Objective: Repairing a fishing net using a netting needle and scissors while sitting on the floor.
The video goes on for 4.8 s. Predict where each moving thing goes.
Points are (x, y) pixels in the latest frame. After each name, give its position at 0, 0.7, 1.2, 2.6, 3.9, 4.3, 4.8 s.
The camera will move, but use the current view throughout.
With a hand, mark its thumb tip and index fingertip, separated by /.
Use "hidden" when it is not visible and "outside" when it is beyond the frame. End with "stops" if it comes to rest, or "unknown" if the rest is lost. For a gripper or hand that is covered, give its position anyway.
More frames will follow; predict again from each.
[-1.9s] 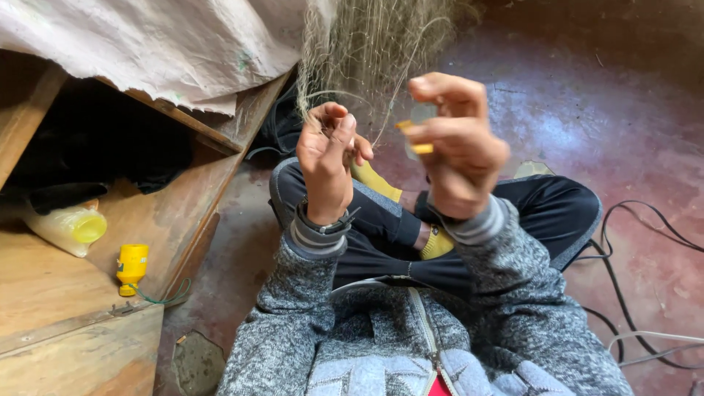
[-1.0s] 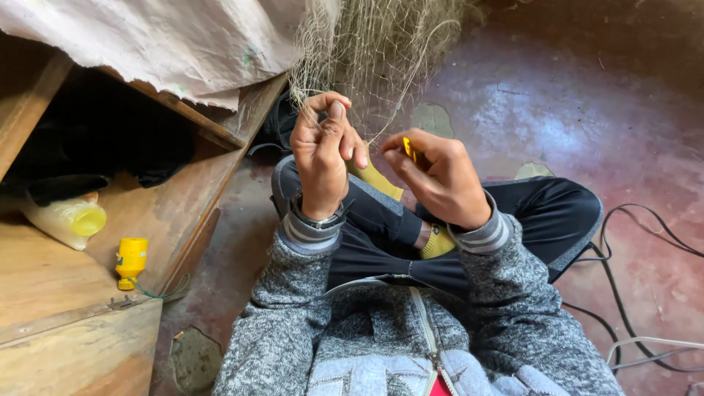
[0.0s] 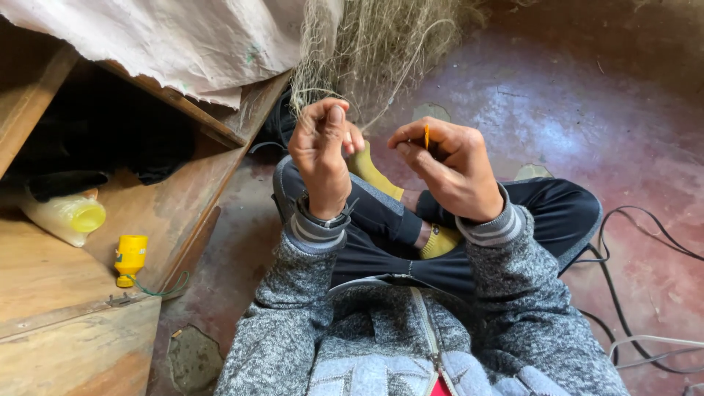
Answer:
yellow netting needle: (427, 136) (433, 134) (417, 98) (390, 111) (364, 127) (363, 132) (368, 132)
left hand: (334, 112)/(342, 107) (338, 124)/(347, 120) (336, 120)/(345, 116) (380, 141)/(368, 129) (344, 125)/(348, 126) (343, 125)/(347, 126) (352, 129)/(354, 126)
right hand: (402, 145)/(394, 147) (403, 146)/(397, 148) (383, 116)/(376, 112) (394, 112)/(375, 110) (384, 124)/(365, 122) (376, 130)/(360, 124) (368, 142)/(356, 142)

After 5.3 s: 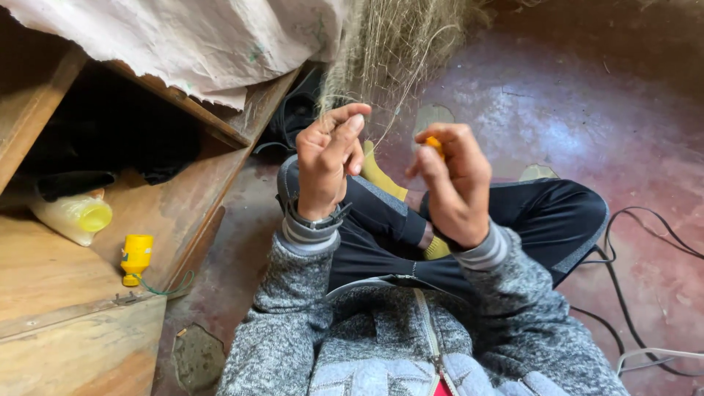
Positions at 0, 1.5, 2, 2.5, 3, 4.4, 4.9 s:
yellow netting needle: (433, 145) (431, 264) (469, 313) stops
black-handled scissors: hidden (438, 143) (438, 143) (430, 151) (436, 146) (383, 127) (459, 143)
fishing net: (391, 53) (386, 18) (380, 11) (374, 28) (370, 39) (373, 49) (373, 40)
left hand: (359, 121)/(365, 109) (343, 106)/(348, 110) (335, 109)/(350, 106) (331, 112)/(357, 106) (297, 118)/(348, 109) (311, 118)/(359, 111) (280, 110)/(327, 88)
right hand: (427, 149)/(421, 137) (409, 191)/(395, 183) (458, 97)/(451, 94) (438, 171)/(446, 163) (439, 161)/(443, 147) (382, 150)/(386, 137) (450, 173)/(458, 157)

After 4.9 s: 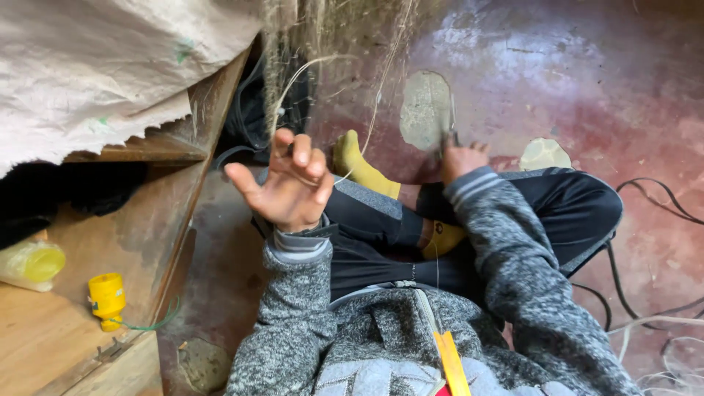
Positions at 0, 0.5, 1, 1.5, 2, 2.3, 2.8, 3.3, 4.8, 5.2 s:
black-handled scissors: (452, 130) (506, 156) (506, 156) (506, 156) (506, 156) (506, 156) (436, 120) (422, 160) (421, 132) (426, 131)
fishing net: (341, 57) (362, 56) (419, 3) outside outside outside outside outside outside outside
left hand: (228, 171)/(286, 137) (211, 197)/(268, 164) (282, 104)/(292, 114) (379, 116)/(464, 96) (393, 67)/(405, 65) (347, 57)/(359, 74) (356, 69)/(381, 80) (365, 75)/(378, 86) (361, 111)/(399, 107) (364, 112)/(404, 112)
right hand: (442, 158)/(449, 137) (461, 92)/(391, 62) (495, 122)/(486, 116) (478, 133)/(468, 128) (470, 124)/(463, 119) (463, 117)/(454, 108) (431, 139)/(442, 133) (420, 157)/(419, 150) (439, 177)/(401, 144) (438, 174)/(405, 141)

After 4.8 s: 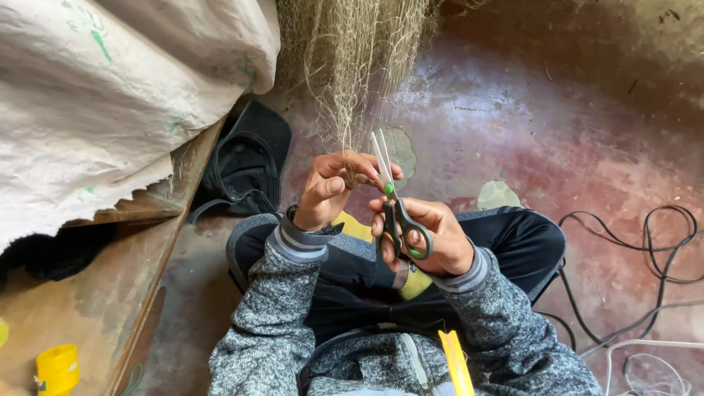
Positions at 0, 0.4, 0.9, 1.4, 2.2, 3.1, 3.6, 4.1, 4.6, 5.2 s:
yellow netting needle: (455, 363) (455, 363) (455, 363) (455, 363) (398, 146) (438, 146) (431, 126) (389, 74) (425, 62) (451, 92)
black-handled scissors: (394, 202) (396, 200) (429, 216) (403, 185) (408, 197) stops
fishing net: (352, 55) (360, 51) (358, 49) (353, 47) (361, 67) (383, 68) (349, 70) (319, 83) (339, 89) (347, 93)
left hand: (340, 182)/(372, 176) (343, 183)/(376, 180) (339, 149)/(359, 148) (324, 148)/(336, 158) (339, 177)/(346, 189) (369, 152)/(375, 158) (343, 150)/(351, 151) (337, 167)/(370, 167) (351, 176)/(360, 179) (351, 173)/(366, 168)
right hand: (411, 237)/(376, 208) (410, 235)/(380, 206) (416, 243)/(417, 207) (409, 184)/(412, 168) (414, 148)/(396, 151) (467, 155)/(450, 155) (443, 124)/(426, 123) (377, 84)/(354, 81) (438, 56)/(416, 74) (459, 104)/(441, 108)

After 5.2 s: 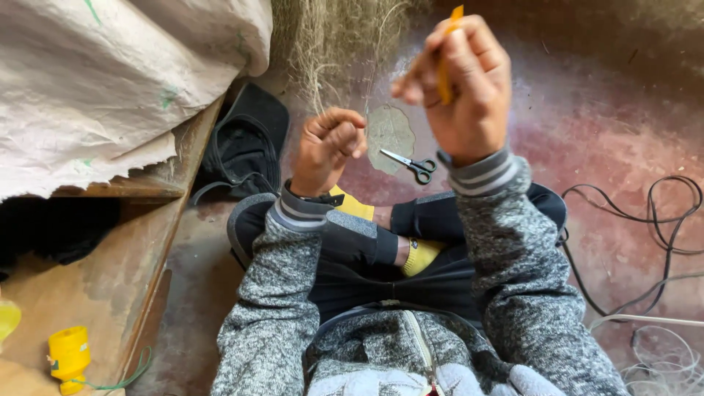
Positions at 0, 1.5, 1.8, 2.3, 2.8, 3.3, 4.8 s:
yellow netting needle: (448, 57) (399, 114) (452, 117) (380, 125) (406, 108) (412, 115) (421, 104)
left hand: (348, 129)/(363, 125) (333, 122)/(342, 125) (341, 126)/(347, 128) (356, 129)/(358, 135) (356, 129)/(360, 133) (354, 128)/(358, 131) (328, 115)/(334, 109)
right hand: (451, 38)/(433, 45) (410, 124)/(397, 118) (471, 89)/(464, 89) (350, 139)/(354, 119) (389, 106)/(383, 111) (400, 113)/(396, 119) (398, 104)/(396, 107)

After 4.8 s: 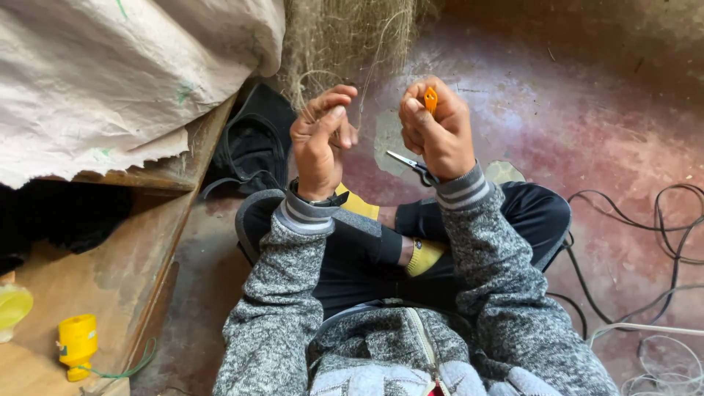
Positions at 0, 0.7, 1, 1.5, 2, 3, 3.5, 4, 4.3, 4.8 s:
yellow netting needle: (430, 101) (435, 118) (424, 118) (417, 121) (480, 120) (421, 104) (388, 105) (394, 113) (368, 132) (417, 136)
left hand: (340, 110)/(346, 103) (359, 118)/(343, 120) (373, 116)/(350, 120) (369, 109)/(349, 116) (365, 105)/(347, 112) (370, 111)/(352, 119) (374, 115)/(354, 123) (372, 121)/(356, 126) (373, 118)/(357, 126) (375, 117)/(358, 123)
right hand: (408, 100)/(406, 103) (419, 107)/(419, 111) (411, 106)/(411, 111) (407, 108)/(407, 114) (467, 120)/(467, 112) (425, 116)/(406, 96) (388, 108)/(384, 101) (388, 110)/(397, 93) (366, 145)/(383, 122) (417, 146)/(415, 125)

